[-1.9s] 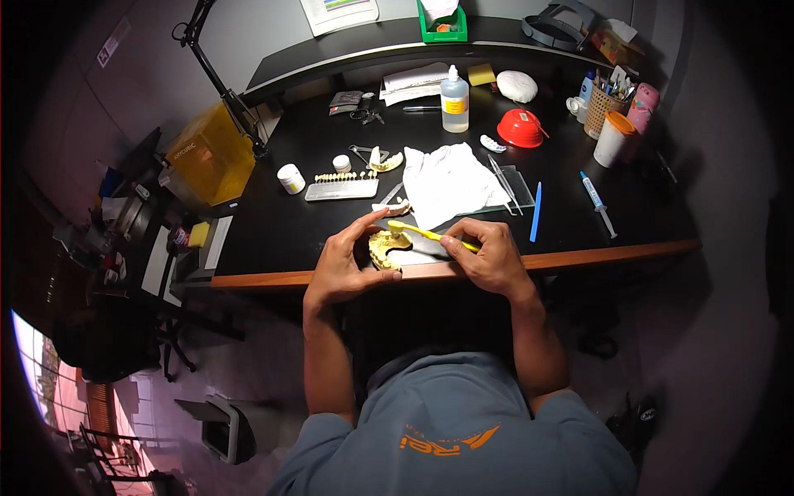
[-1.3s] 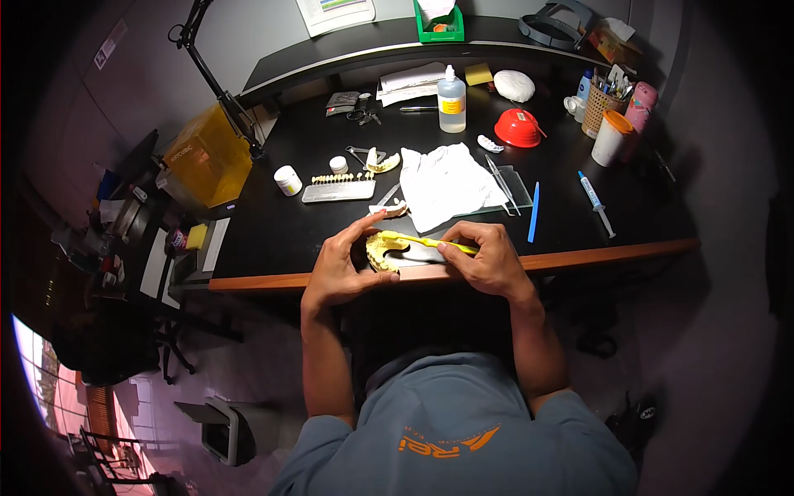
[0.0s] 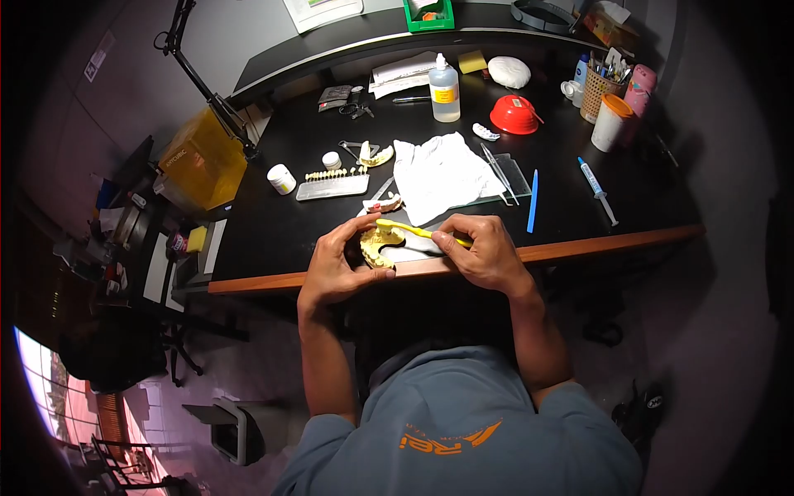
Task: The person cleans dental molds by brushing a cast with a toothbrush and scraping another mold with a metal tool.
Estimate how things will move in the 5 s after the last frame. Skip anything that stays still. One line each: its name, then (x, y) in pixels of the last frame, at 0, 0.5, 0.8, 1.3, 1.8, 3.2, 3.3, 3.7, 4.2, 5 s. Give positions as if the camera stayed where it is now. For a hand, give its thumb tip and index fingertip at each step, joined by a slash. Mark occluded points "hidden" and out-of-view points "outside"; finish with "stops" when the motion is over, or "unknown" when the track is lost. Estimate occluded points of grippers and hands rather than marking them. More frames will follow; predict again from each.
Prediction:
left hand: (396, 278)/(378, 216) (396, 278)/(379, 216) (396, 277)/(378, 215) (397, 276)/(375, 205) (399, 275)/(377, 212) (398, 276)/(378, 212) (396, 278)/(378, 213) (387, 259)/(366, 205) (388, 254)/(365, 208) (394, 264)/(371, 212)

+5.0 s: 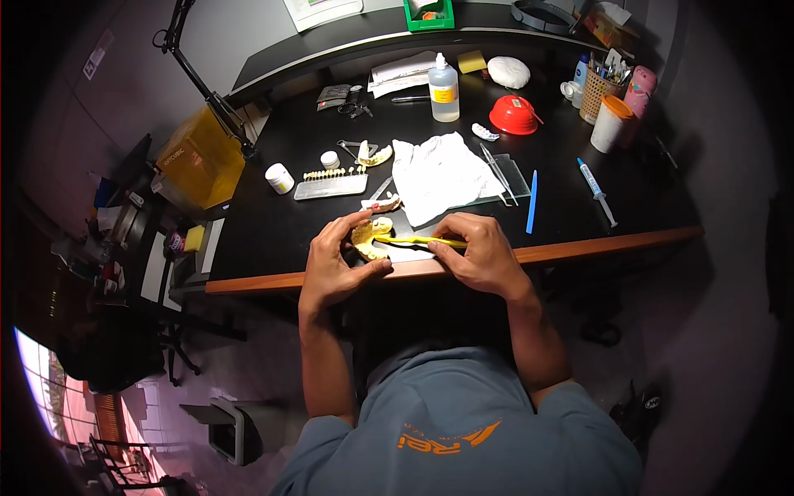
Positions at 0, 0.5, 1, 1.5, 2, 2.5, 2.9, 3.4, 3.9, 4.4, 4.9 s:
left hand: (393, 265)/(369, 212) (393, 266)/(371, 215) (392, 264)/(372, 216) (392, 264)/(369, 210) (392, 266)/(369, 212) (393, 265)/(371, 214) (392, 265)/(370, 214) (393, 265)/(370, 214) (369, 251)/(363, 215) (371, 237)/(351, 208) (367, 234)/(350, 211)
right hand: (433, 243)/(441, 238) (433, 244)/(441, 238) (433, 245)/(441, 239) (436, 237)/(442, 234) (432, 246)/(438, 244) (431, 236)/(440, 241) (429, 238)/(439, 245) (429, 250)/(440, 244) (438, 243)/(441, 235) (445, 239)/(443, 226) (530, 223)/(523, 215)

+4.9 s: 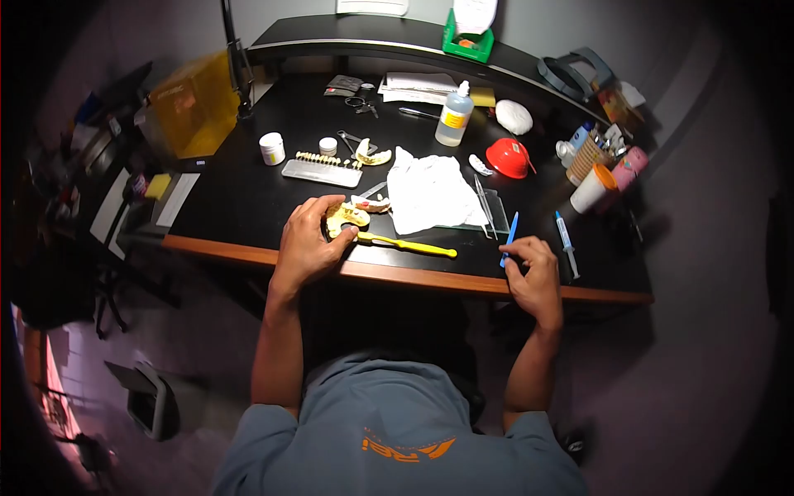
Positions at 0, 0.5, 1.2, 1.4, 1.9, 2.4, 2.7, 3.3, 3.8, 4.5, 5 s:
yellow horseshoe-shaped dental cast: (342, 217) (341, 216) (339, 221) (340, 221) (341, 221) (340, 222) (341, 222) (337, 217) (319, 208) stops
blue plastic spatula: (510, 238) (511, 239) (517, 238) (515, 242) (528, 224) (506, 208) (507, 206) (491, 213) stops
metal scalpel: (368, 193) (368, 193) (368, 193) (368, 193) (368, 193) (368, 193) (368, 193) (368, 193) (366, 195) (356, 195) (415, 128)
left hand: (352, 229)/(341, 202) (353, 230)/(340, 201) (338, 220)/(328, 213) (339, 218)/(329, 212) (341, 220)/(331, 215) (340, 220)/(331, 215) (339, 219)/(332, 213) (332, 217)/(332, 206) (313, 213)/(314, 201) stops
right hand: (507, 258)/(502, 249) (506, 259)/(501, 252) (518, 237)/(516, 242) (537, 236)/(522, 247) (539, 233)/(521, 232) (496, 222)/(499, 233) (496, 225)/(498, 232) (486, 220)/(491, 221) (381, 191)/(370, 188) (360, 200)/(358, 191) (408, 132)/(410, 126)

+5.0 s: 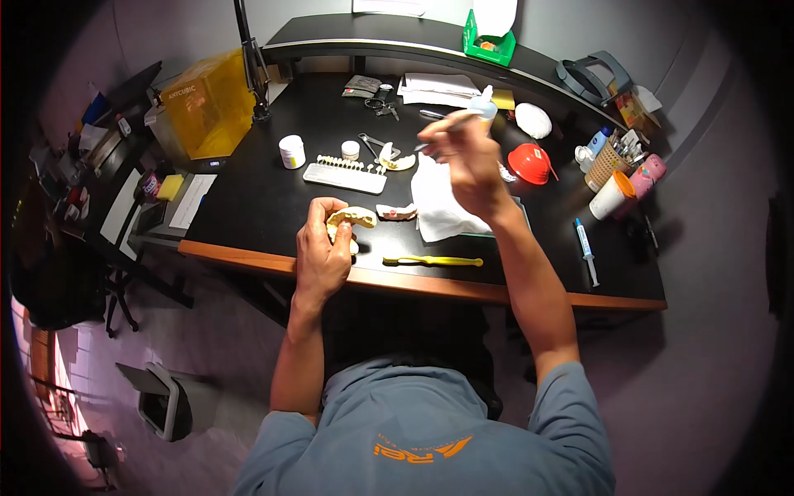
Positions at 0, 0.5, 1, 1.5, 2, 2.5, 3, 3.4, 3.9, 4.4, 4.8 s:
yellow horseshoe-shaped dental cast: (347, 218) (358, 224) (388, 221) (384, 229) (386, 226) (395, 238) (405, 259) stops
metal scalpel: (447, 136) (529, 262) (523, 265) (508, 262) (507, 265) (503, 268) (503, 269) (501, 268) (500, 268) (500, 268) (504, 274)
left hand: (345, 223)/(344, 210) (355, 229)/(360, 212) (390, 221)/(395, 210) (387, 229)/(392, 219) (378, 219)/(389, 208) (387, 243)/(390, 221) (389, 263)/(404, 245) (389, 271)/(408, 247) stops
right hand: (438, 140)/(441, 134) (504, 246)/(518, 252) (525, 239)/(507, 253) (484, 252)/(488, 248) (483, 256)/(484, 248) (479, 265)/(480, 257) (478, 265)/(479, 256) (477, 263)/(477, 254) (476, 264)/(476, 255) (476, 263)/(477, 255) (481, 265)/(481, 260)

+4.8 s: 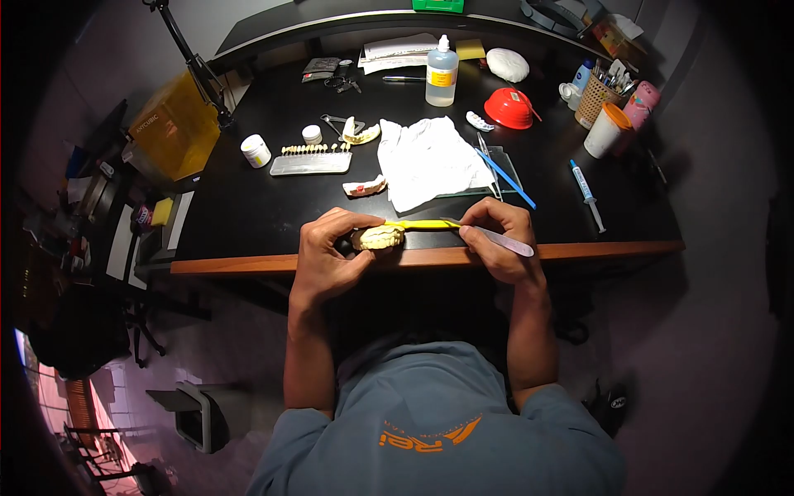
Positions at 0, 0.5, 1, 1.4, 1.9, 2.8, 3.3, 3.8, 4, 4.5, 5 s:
yellow horseshoe-shaped dental cast: (377, 238) (377, 237) (378, 237) (378, 236) (394, 229) (416, 234) (414, 228) (421, 221) stops
metal scalpel: (489, 234) (515, 215) (510, 219) (449, 246) (453, 239) (472, 233) (468, 233) (473, 234) stops
left hand: (364, 249)/(377, 221) (367, 249)/(378, 221) (363, 251)/(378, 220) (365, 250)/(377, 220) (390, 241)/(397, 216) (411, 258)/(412, 222) (408, 242)/(412, 210) (406, 232)/(413, 202) (408, 234)/(412, 203) (412, 246)/(407, 218) (408, 243)/(405, 213)
right hand: (462, 228)/(462, 222) (493, 189)/(477, 189) (487, 198)/(474, 204) (406, 271)/(410, 229) (416, 244)/(419, 220) (440, 240)/(439, 219) (437, 240)/(437, 220) (435, 240)/(440, 224) (438, 237)/(442, 221) (441, 235)/(442, 220) (434, 240)/(437, 218)

